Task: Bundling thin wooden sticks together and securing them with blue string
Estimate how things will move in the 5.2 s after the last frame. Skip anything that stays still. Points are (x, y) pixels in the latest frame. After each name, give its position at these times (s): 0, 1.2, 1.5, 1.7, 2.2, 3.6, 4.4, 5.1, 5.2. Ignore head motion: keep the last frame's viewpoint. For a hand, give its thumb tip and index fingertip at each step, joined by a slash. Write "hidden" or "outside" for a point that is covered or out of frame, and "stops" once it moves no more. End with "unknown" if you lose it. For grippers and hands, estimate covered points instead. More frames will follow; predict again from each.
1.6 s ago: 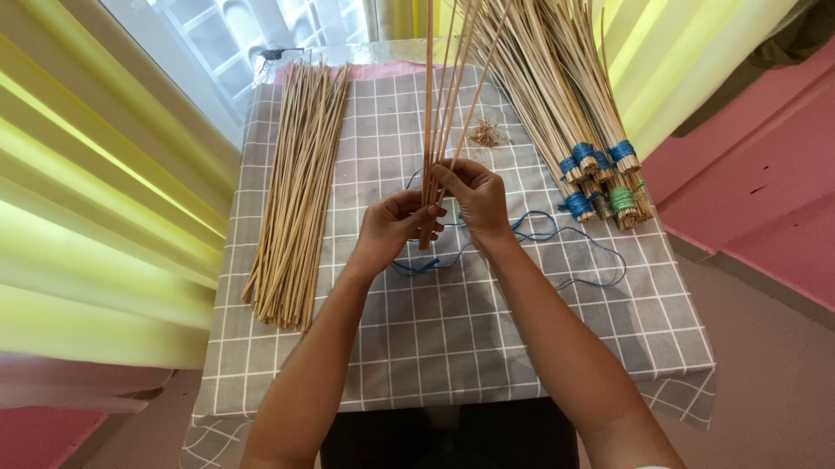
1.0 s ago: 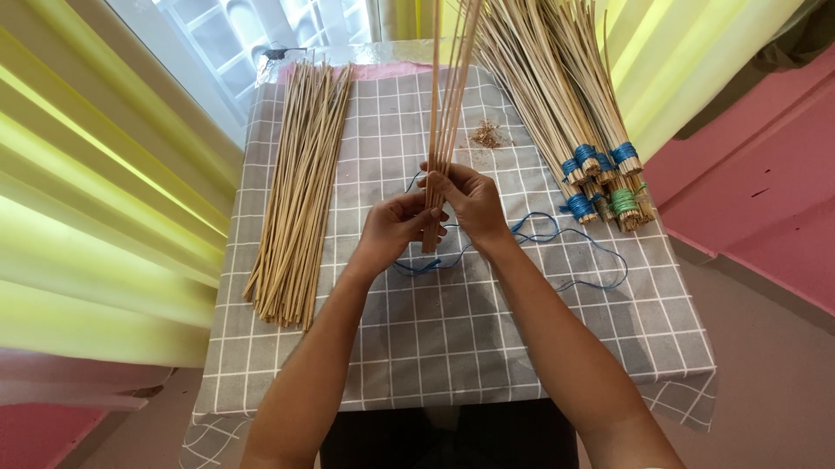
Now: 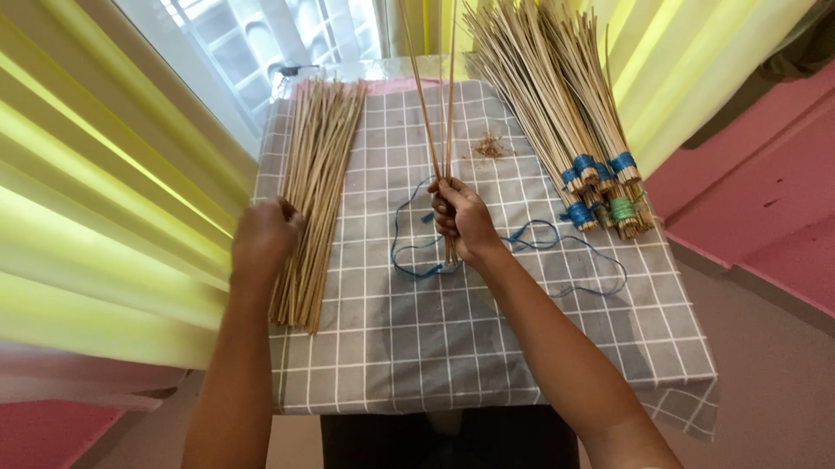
bunch of thin wooden sticks: (442, 146) (432, 156) (425, 152) (398, 162) (431, 155) (438, 152) (410, 157) (438, 153) (439, 152)
left hand: (301, 221)/(296, 222) (326, 233)/(317, 234) (328, 208)/(321, 212) (379, 183)/(372, 180) (332, 235)/(320, 239) (332, 248)/(322, 247) (400, 234)/(399, 242) (332, 240)/(324, 243) (353, 234)/(347, 234)
right hand: (442, 179)/(431, 187) (426, 188)/(420, 200) (424, 189)/(411, 201) (393, 207)/(388, 216) (421, 190)/(416, 202) (426, 188)/(422, 202) (404, 205)/(402, 217) (429, 187)/(421, 202) (432, 186)/(419, 200)

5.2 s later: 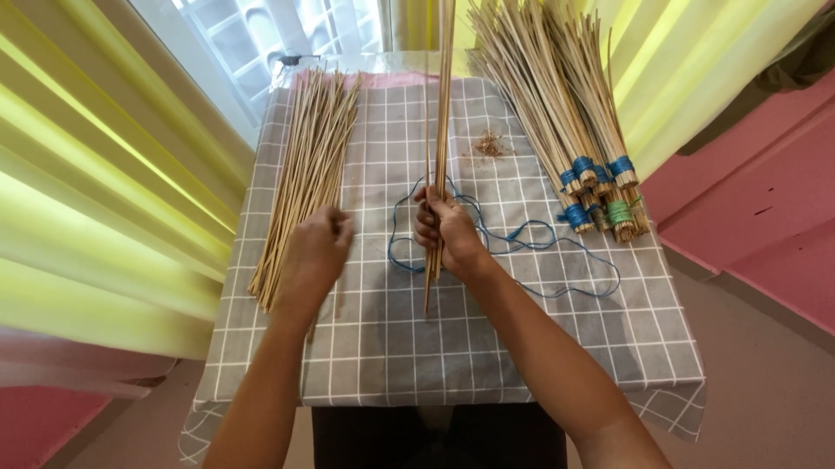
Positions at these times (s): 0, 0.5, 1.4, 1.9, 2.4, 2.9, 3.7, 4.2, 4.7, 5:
bunch of thin wooden sticks: (440, 150) (446, 156) (439, 157) (423, 161) (435, 159) (410, 163) (435, 163) stops
left hand: (351, 229)/(345, 229) (397, 231)/(395, 230) (300, 229)/(291, 232) (387, 236)/(382, 240) (336, 245)/(321, 247) (395, 237)/(394, 236) (350, 232)/(339, 242) (317, 232)/(302, 230) (303, 231)/(294, 239) (354, 246)/(347, 246)
right hand: (431, 184)/(418, 198) (416, 191)/(416, 193) (423, 187)/(414, 208) (410, 199)/(400, 213) (420, 190)/(411, 208) (403, 203)/(391, 215) (418, 194)/(405, 205) (413, 197)/(403, 211) (412, 199)/(404, 213) (415, 198)/(399, 205)

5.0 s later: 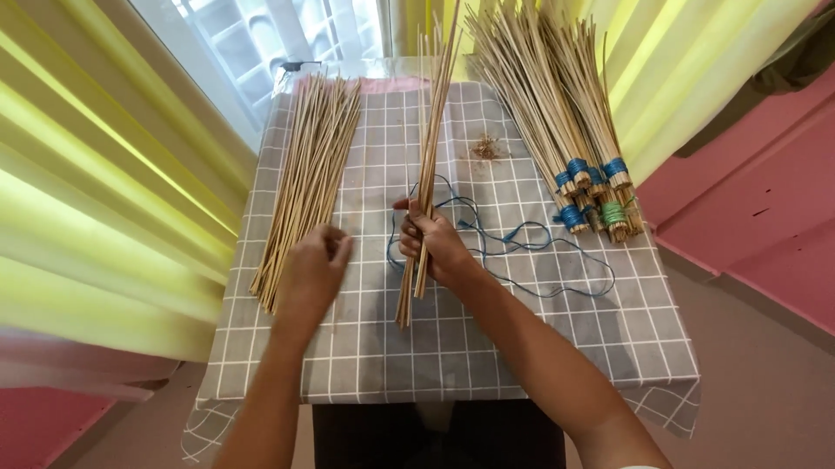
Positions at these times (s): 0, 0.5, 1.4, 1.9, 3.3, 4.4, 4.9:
left hand: (352, 247)/(346, 247) (316, 246)/(302, 244) (391, 248)/(385, 248) (348, 231)/(340, 234) (383, 241)/(377, 233) (396, 242)/(393, 238) (317, 230)/(304, 232)
right hand: (412, 200)/(397, 207) (411, 200)/(400, 215) (399, 211)/(385, 220) (415, 198)/(400, 204) (403, 206)/(392, 215) (400, 208)/(388, 214) (404, 202)/(395, 213)

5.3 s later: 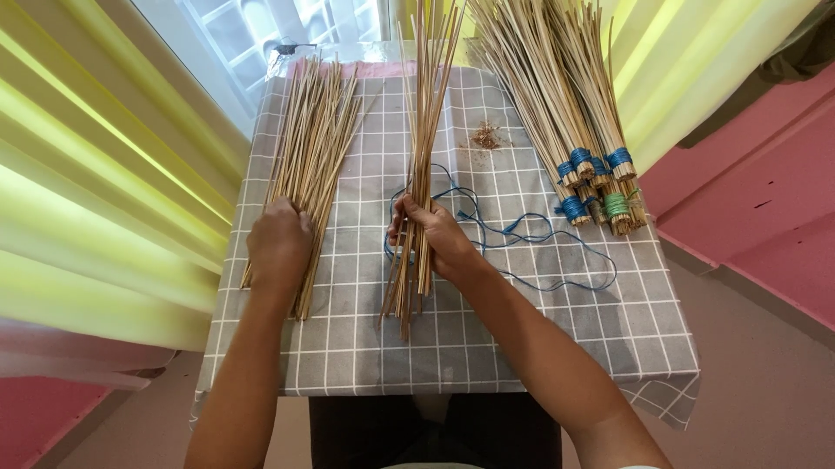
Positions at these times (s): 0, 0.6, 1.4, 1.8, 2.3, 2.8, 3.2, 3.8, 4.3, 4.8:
left hand: (304, 219)/(296, 222) (383, 232)/(381, 233) (307, 227)/(295, 232) (388, 230)/(382, 229) (321, 237)/(308, 240) (324, 225)/(317, 226) (356, 237)/(348, 237) (324, 236)/(319, 237) (398, 241)/(392, 237) (331, 248)/(317, 249)

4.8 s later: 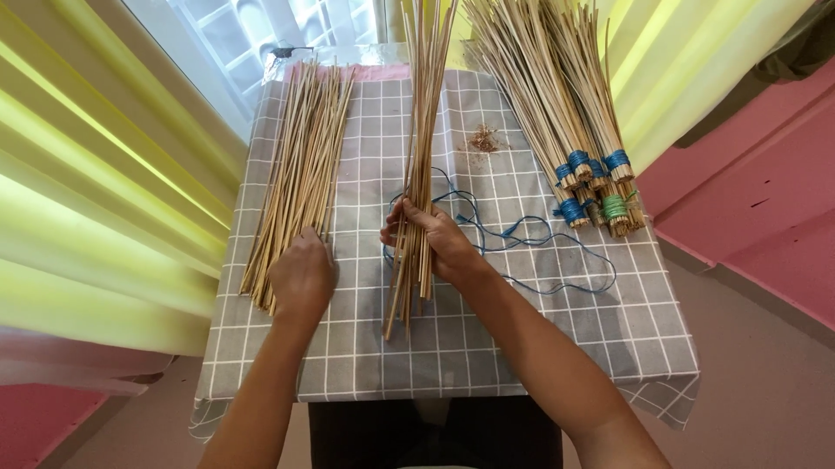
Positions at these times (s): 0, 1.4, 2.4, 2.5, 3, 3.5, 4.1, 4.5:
left hand: (329, 253)/(316, 253) (305, 230)/(292, 235) (306, 234)/(295, 236) (307, 234)/(294, 236) (380, 248)/(373, 248) (304, 217)/(294, 213) (306, 205)/(301, 207) (353, 228)/(349, 224)

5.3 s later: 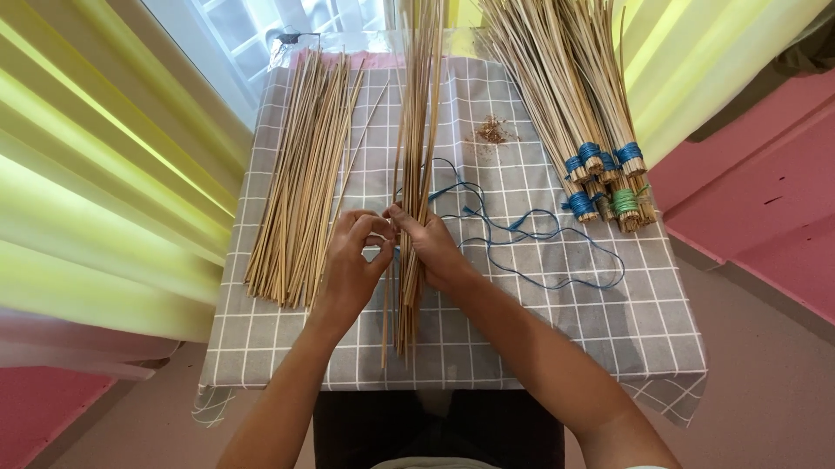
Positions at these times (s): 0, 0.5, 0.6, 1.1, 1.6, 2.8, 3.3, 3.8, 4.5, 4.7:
bunch of thin wooden sticks: (415, 167) (435, 161) (429, 161) (430, 162) (425, 165) (299, 125) (320, 127) (323, 128) (383, 141) (386, 150)
left hand: (389, 243)/(390, 235) (346, 235)/(331, 229) (336, 236)/(326, 233) (367, 223)/(363, 219) (400, 228)/(395, 224) (349, 125)/(347, 133) (358, 135)/(363, 176) (394, 158)/(379, 196) (431, 180)/(413, 227) (430, 196)/(406, 233)
right hand: (389, 204)/(386, 209) (407, 191)/(405, 188) (407, 193)/(396, 183) (409, 193)/(393, 185) (400, 194)/(389, 205) (442, 173)/(412, 185) (367, 289)/(355, 203) (358, 261)/(368, 262) (358, 268)/(364, 270) (360, 272)/(357, 261)

